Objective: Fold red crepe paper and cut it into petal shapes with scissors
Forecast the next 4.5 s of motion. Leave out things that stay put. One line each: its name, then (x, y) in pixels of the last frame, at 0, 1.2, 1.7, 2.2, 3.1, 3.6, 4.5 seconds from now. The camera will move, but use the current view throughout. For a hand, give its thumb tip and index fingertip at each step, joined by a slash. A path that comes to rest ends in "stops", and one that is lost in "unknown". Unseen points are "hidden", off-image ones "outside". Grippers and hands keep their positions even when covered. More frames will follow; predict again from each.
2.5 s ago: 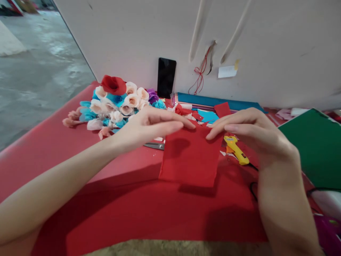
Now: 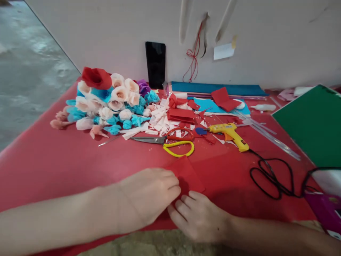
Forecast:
folded red crepe paper: (185, 178) (174, 192) (174, 195) (176, 189) (165, 184) (169, 186) (181, 176)
right hand: (178, 215)/(171, 208) (180, 199)/(177, 181) (181, 199)/(179, 179) (175, 206)/(181, 173) (172, 222)/(172, 181) (181, 211)/(172, 203) (198, 168)/(205, 177)

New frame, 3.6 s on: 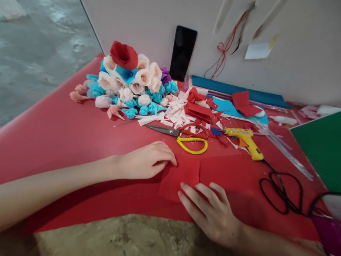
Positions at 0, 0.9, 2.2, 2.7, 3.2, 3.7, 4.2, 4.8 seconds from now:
folded red crepe paper: (180, 179) (192, 172) (185, 165) (179, 159) (162, 212) (199, 107) (209, 107) (177, 53)
scissors with yellow and red handles: (179, 134) (179, 134) (179, 134) (179, 134) (180, 134) (242, 111) (268, 117) (215, 141)
left hand: (166, 159)/(176, 167) (172, 176)/(175, 177) (176, 157)/(181, 145) (176, 161)/(172, 168) (156, 211)/(161, 211) (197, 112)/(194, 118) (211, 117)/(206, 128) (185, 69)/(182, 79)
right hand: (190, 206)/(180, 196) (211, 167)/(216, 178) (199, 163)/(198, 137) (191, 132)/(181, 117) (195, 141)/(178, 127) (221, 128)/(212, 121) (230, 128)/(239, 114) (207, 144)/(201, 133)

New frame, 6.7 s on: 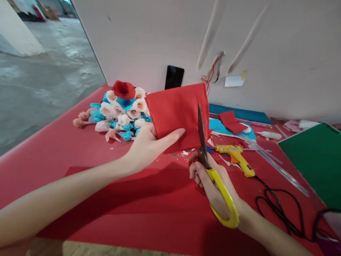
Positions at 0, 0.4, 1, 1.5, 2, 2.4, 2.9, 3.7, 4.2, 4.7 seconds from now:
folded red crepe paper: (178, 118) (179, 117) (183, 130) (183, 133) (187, 141) (186, 136) (174, 119) (183, 131) (184, 132) (184, 125)
scissors with yellow and red handles: (205, 162) (205, 165) (208, 163) (207, 166) (210, 163) (214, 149) (208, 161) (208, 161) (209, 162) (211, 159)
left hand: (184, 130)/(180, 136) (184, 128)/(179, 137) (188, 139)/(182, 139) (190, 142)/(183, 145) (192, 150)/(187, 152) (193, 147)/(190, 148) (184, 130)/(180, 138) (188, 141)/(184, 143) (191, 143)/(185, 149) (187, 138)/(182, 147)
right hand: (195, 162)/(191, 163) (193, 167)/(189, 161) (198, 164)/(193, 169) (195, 168)/(189, 171) (197, 161)/(193, 171) (200, 154)/(196, 159) (198, 171)/(190, 157) (197, 161)/(191, 165) (199, 162)/(191, 167) (201, 162)/(195, 167)

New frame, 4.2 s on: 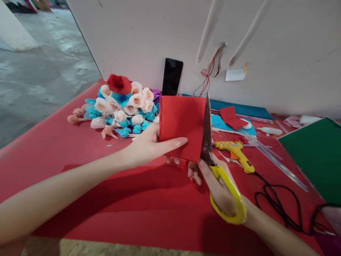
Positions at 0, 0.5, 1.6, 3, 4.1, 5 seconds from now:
folded red crepe paper: (182, 128) (182, 120) (188, 123) (197, 134) (179, 128) (176, 125)
scissors with yellow and red handles: (208, 159) (211, 156) (215, 150) (236, 145) (214, 159) (216, 158)
left hand: (190, 139)/(184, 146) (185, 134)/(180, 144) (183, 134)/(175, 140) (194, 151)/(191, 159) (182, 132)/(164, 148) (180, 129)/(166, 145)
right hand: (198, 160)/(190, 164) (200, 159)/(193, 164) (202, 155)/(197, 153) (202, 152)/(205, 155) (203, 159)/(199, 161) (205, 160)/(198, 158)

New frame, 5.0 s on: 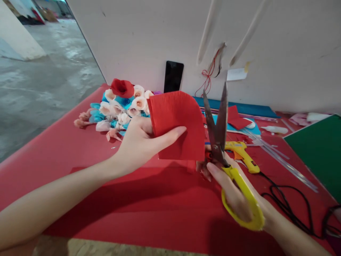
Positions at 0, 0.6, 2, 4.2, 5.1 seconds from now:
folded red crepe paper: (178, 126) (182, 132) (179, 125) (179, 140) (193, 173)
scissors with yellow and red handles: (219, 158) (213, 161) (215, 161) (217, 158) (234, 136)
left hand: (182, 130)/(168, 146) (184, 134)/(158, 149) (181, 129)/(172, 140) (181, 142)/(164, 149) (195, 143)/(200, 170)
right hand: (207, 161)/(201, 158) (203, 164)/(197, 160) (203, 162)/(199, 166) (205, 159)/(205, 166) (211, 158)/(215, 143)

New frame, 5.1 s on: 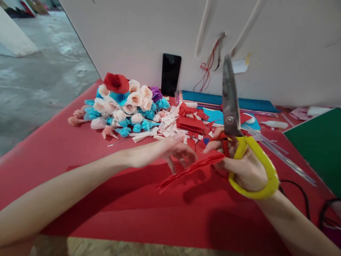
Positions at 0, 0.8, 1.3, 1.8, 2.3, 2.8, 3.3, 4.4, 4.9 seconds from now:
folded red crepe paper: (191, 171) (199, 148) (199, 152) (199, 154) (198, 156) (183, 124) (179, 121) (180, 122) (173, 112)
scissors with yellow and red handles: (233, 132) (240, 129) (243, 135) (240, 134) (238, 137) (225, 138) (211, 155) (213, 156) (214, 154)
left hand: (192, 139)/(198, 167) (197, 155)/(194, 148) (196, 159)/(185, 171) (198, 160)/(189, 179) (200, 162)/(194, 182) (187, 131)/(187, 145) (183, 129)/(183, 141) (185, 131)/(186, 147) (173, 119)/(171, 130)
right hand: (209, 155)/(214, 139) (213, 143)/(221, 132) (211, 147)/(225, 135) (208, 146)/(222, 136) (209, 147)/(221, 139) (208, 159)/(202, 149) (202, 166)/(191, 156) (200, 158)/(193, 165) (199, 159)/(194, 163)

